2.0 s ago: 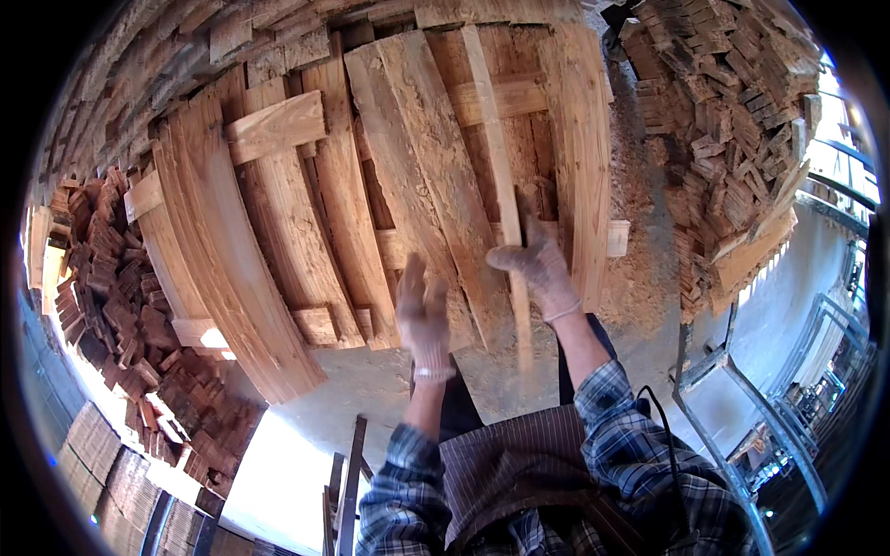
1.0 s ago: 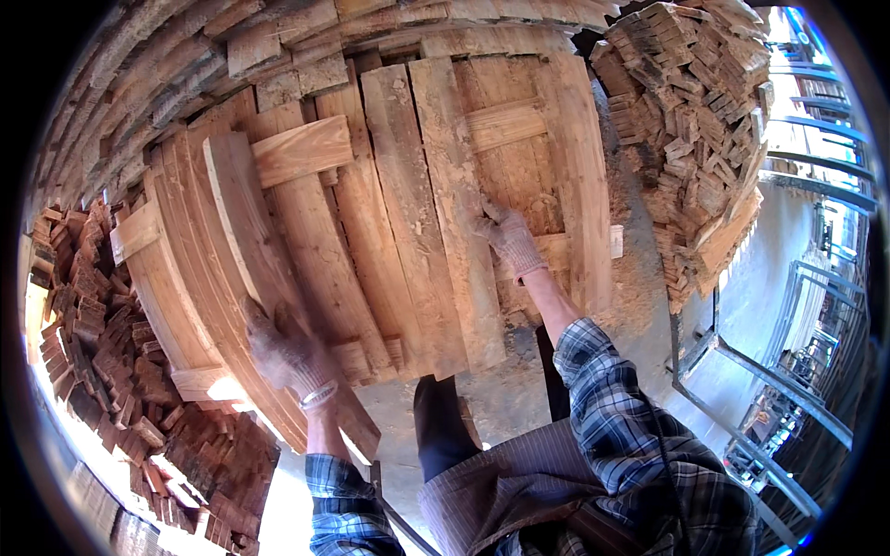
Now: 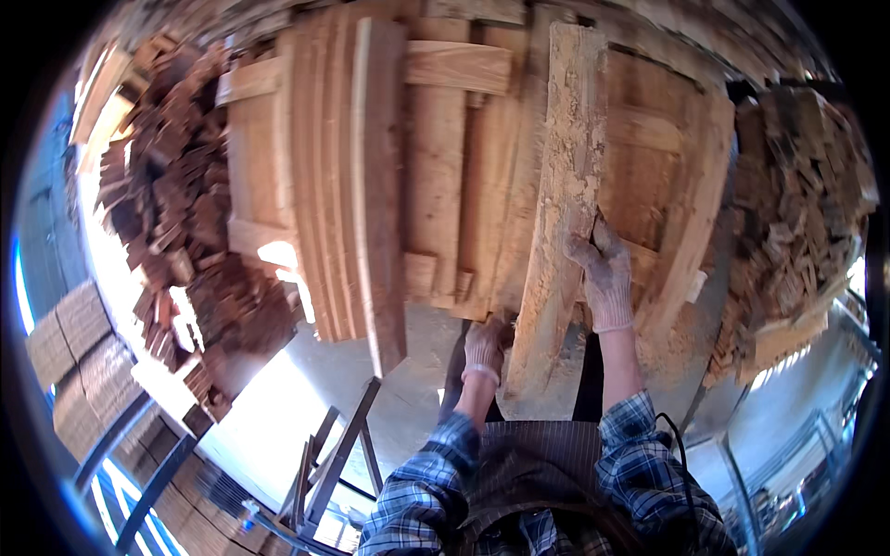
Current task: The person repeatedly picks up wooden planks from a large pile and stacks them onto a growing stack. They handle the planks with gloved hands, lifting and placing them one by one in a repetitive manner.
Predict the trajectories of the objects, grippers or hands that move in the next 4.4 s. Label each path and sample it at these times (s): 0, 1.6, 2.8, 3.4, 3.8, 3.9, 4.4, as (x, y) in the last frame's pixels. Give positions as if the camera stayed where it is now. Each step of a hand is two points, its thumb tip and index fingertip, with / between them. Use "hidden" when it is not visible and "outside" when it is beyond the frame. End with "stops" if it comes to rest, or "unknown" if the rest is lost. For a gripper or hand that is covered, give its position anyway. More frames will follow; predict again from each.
long pale wooden plank: (378, 195) (378, 195) (378, 195) (378, 195) (378, 195) (378, 195) (409, 167)
rough bark-covered plank: (567, 202) (406, 188) (406, 188) (406, 188) (406, 188) (406, 188) (428, 144)
small bundle of knotty planks: (688, 222) (592, 198) (619, 190) (606, 182) (620, 191) stops
left hand: (496, 316)/(495, 320) (546, 330)/(534, 317) (528, 326)/(526, 318) (543, 293)/(543, 293) (365, 338)/(332, 329) (316, 308)/(287, 306) (384, 310)/(352, 285)
right hand: (564, 234)/(566, 203) (595, 216)/(607, 190) (620, 216)/(634, 188) (661, 188)/(668, 169) (506, 238)/(499, 205) (397, 272)/(380, 243) (392, 261)/(395, 256)

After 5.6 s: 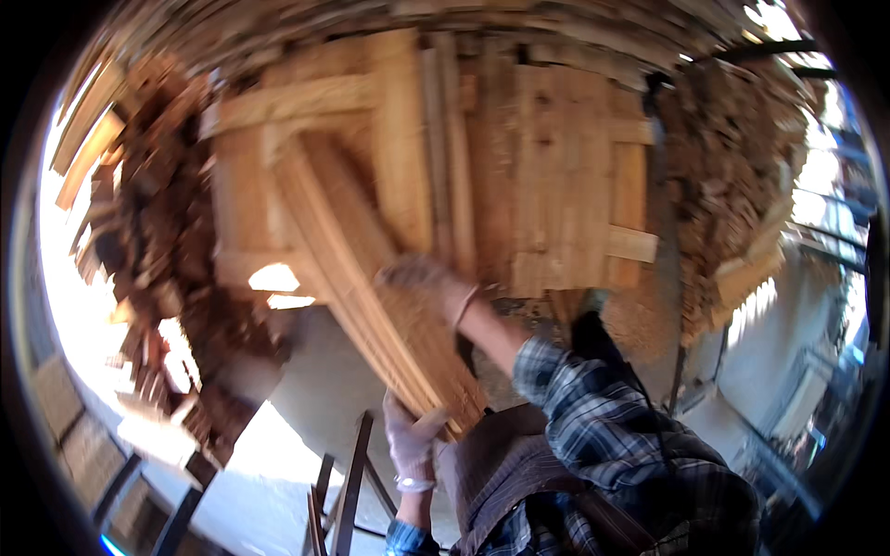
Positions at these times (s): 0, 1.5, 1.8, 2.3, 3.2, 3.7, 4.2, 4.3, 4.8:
long pale wooden plank: (437, 153) hidden hidden hidden (383, 226) (388, 208) (434, 176) (434, 176) (369, 197)
rough bark-covered plank: (460, 160) (460, 160) (460, 160) (460, 160) (400, 227) (378, 217) (385, 193) stops
thick bundle of smooth planks: (375, 278) (614, 208) (602, 206) (610, 199) (603, 175) stops
smooth light wooden plank: hidden hidden hidden hidden (562, 242) (563, 256) (573, 224) (587, 186) (562, 110)
left hand: (431, 403)/(391, 379) (594, 262)/(586, 248) (587, 303)/(582, 301) (583, 298)/(584, 293) (404, 350)/(400, 345) (381, 361)/(397, 354) (439, 350)/(441, 345) (437, 325)/(411, 317) (415, 232)/(359, 205)
right hand: (398, 274)/(385, 269) (639, 209)/(632, 198) (633, 192)/(628, 186) (637, 205)/(654, 176) (605, 269)/(588, 232) (583, 260)/(560, 240) (595, 236)/(572, 209) (603, 204)/(580, 176) (581, 131)/(553, 101)

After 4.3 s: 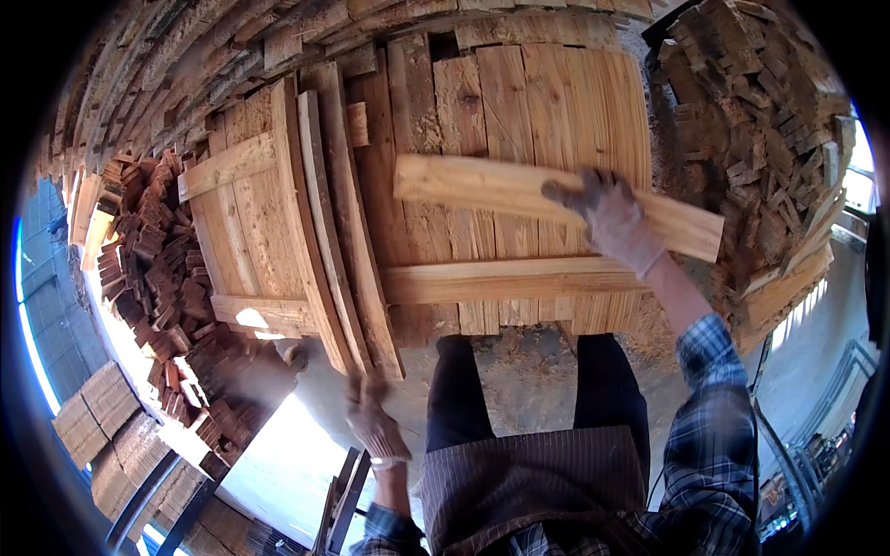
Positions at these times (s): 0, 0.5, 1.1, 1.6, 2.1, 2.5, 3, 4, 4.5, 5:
long pale wooden plank: (323, 229) (320, 230) (284, 241) stops
smooth light wooden plank: (559, 197) (522, 99) (493, 88) (508, 84) stops
short orange-brown plank: hidden hidden hidden hidden hidden (838, 120) (845, 152) (352, 257) (438, 201) (405, 204)
greyish wooden plank: hidden hidden hidden hidden (830, 149) (846, 161) (856, 189) (509, 200) (483, 198) (483, 198)
left hand: (367, 371)/(350, 359) (355, 272)/(293, 256) (362, 274)/(298, 256) (349, 273)/(303, 242) (706, 151)/(677, 86) (816, 133)/(827, 103) (832, 192)/(817, 158) (390, 362)/(375, 336) (386, 323)/(346, 303) (362, 247)/(322, 210)
right hand: (583, 219)/(543, 187) (552, 122)/(504, 90) (515, 89)/(485, 80) (603, 234)/(595, 193) (796, 207)/(803, 192) (812, 167)/(800, 172) (820, 212)/(813, 208) (528, 223)/(538, 194) (451, 226)/(455, 217) (412, 220)/(413, 213)

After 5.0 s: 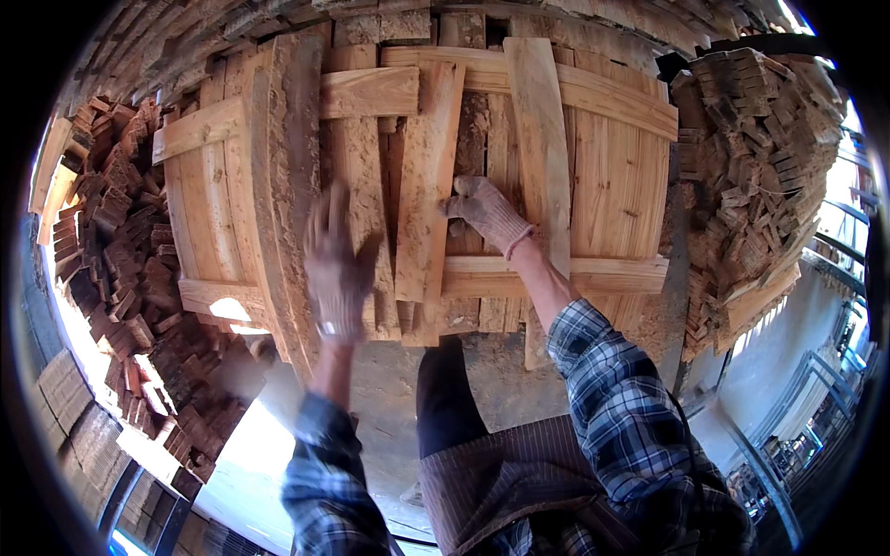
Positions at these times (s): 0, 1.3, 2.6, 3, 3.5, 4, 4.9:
short orange-brown plank: (428, 188) (404, 190) hidden hidden hidden hidden (404, 216)
greyish wooden plank: (545, 188) (509, 171) hidden hidden hidden hidden (450, 173)
bunch of pale planks: hidden hidden (809, 231) (789, 243) (773, 263) (762, 275) (747, 285)
left hand: (382, 230)/(345, 181) (408, 222)/(375, 185) (789, 149)/(763, 110) (764, 214)/(748, 208) (729, 273)/(712, 267) (717, 307)/(697, 281) (712, 322)/(693, 295)
right hand: (437, 205)/(435, 198) (509, 202)/(517, 178) (787, 242)/(791, 231) (756, 255)/(765, 263) (736, 280)/(729, 290) (735, 300)/(735, 313) (716, 315)/(711, 318)

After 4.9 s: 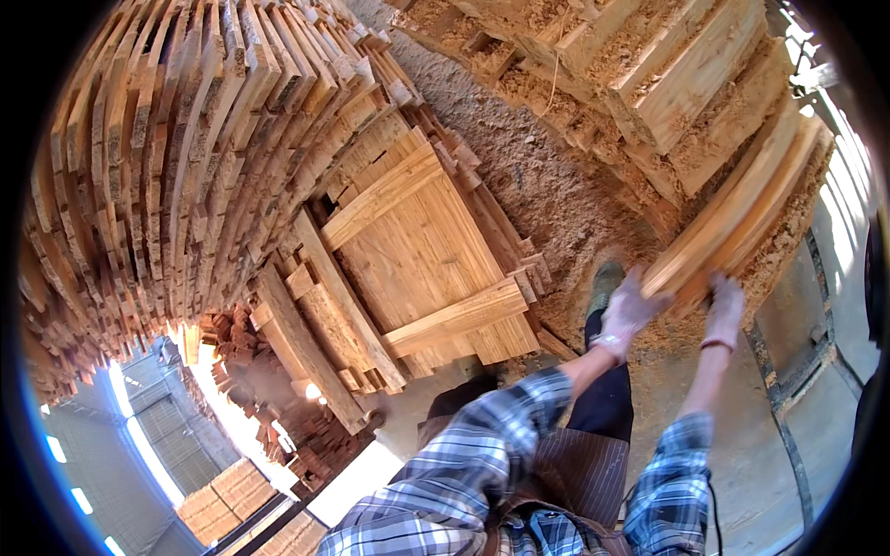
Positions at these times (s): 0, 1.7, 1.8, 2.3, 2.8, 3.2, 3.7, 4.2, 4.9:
rough bark-covered plank: (309, 347) (309, 347) (309, 347) (309, 347) (309, 347) (309, 347) (309, 347) (311, 325) (482, 224)
bunch of pale planks: (730, 208) (420, 280) (420, 279) (411, 277) (418, 267) (427, 259) (437, 254) (405, 264) (405, 264)
left hand: (672, 299)/(641, 272) (405, 322)/(388, 310) (407, 322)/(379, 308) (450, 394)/(467, 391) (431, 370)/(457, 357) (470, 351)/(480, 346) (455, 398)/(456, 385) (369, 392)/(348, 392) (467, 389)/(471, 381)
right hand: (713, 273)/(711, 280) (458, 261)/(468, 239) (464, 259)/(472, 236) (418, 252)/(431, 236) (448, 277)/(454, 225) (467, 240)/(458, 213) (469, 241)/(459, 210) (364, 327)/(354, 300) (494, 232)/(495, 209)

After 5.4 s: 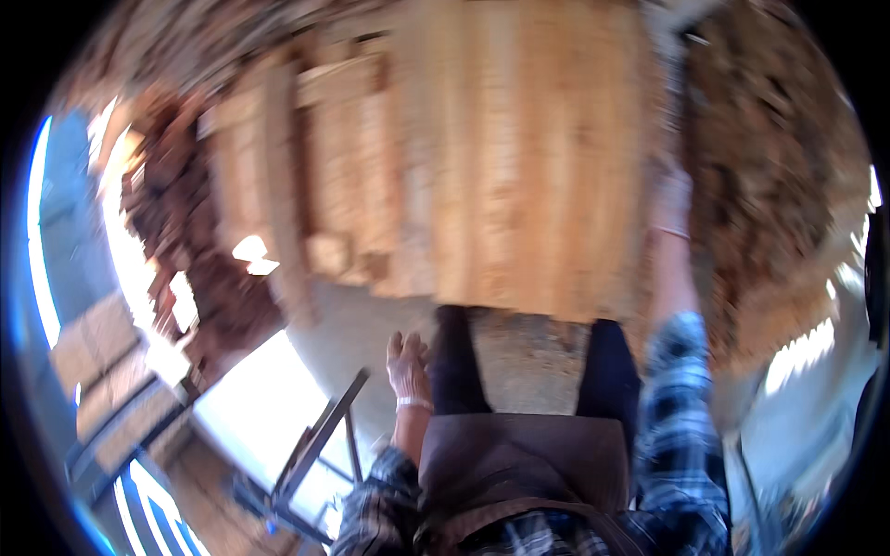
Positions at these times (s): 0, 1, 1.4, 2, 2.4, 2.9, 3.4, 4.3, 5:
long pale wooden plank: (282, 195) (381, 265) (483, 358) (486, 354) (473, 288) (511, 272) (459, 268) (480, 271) (480, 271)
light grained wooden plank: hidden (273, 171) (273, 171) (273, 171) (273, 171) (273, 171) (276, 173) (515, 64) (546, 54)
left hand: (412, 335)/(407, 339) (356, 311)/(387, 290) (435, 320)/(441, 313) (422, 338)/(455, 332) (398, 322)/(415, 301) (368, 318)/(375, 318) (315, 289)/(276, 283) (428, 193)/(393, 168) (447, 203)/(414, 169)
right hand: (665, 150)/(657, 135) (399, 326)/(404, 264) (586, 295)/(616, 250) (556, 308)/(560, 254) (525, 324)/(501, 282) (513, 279)/(494, 257) (505, 282)/(493, 254) (509, 99)/(489, 51) (537, 49)/(511, 28)

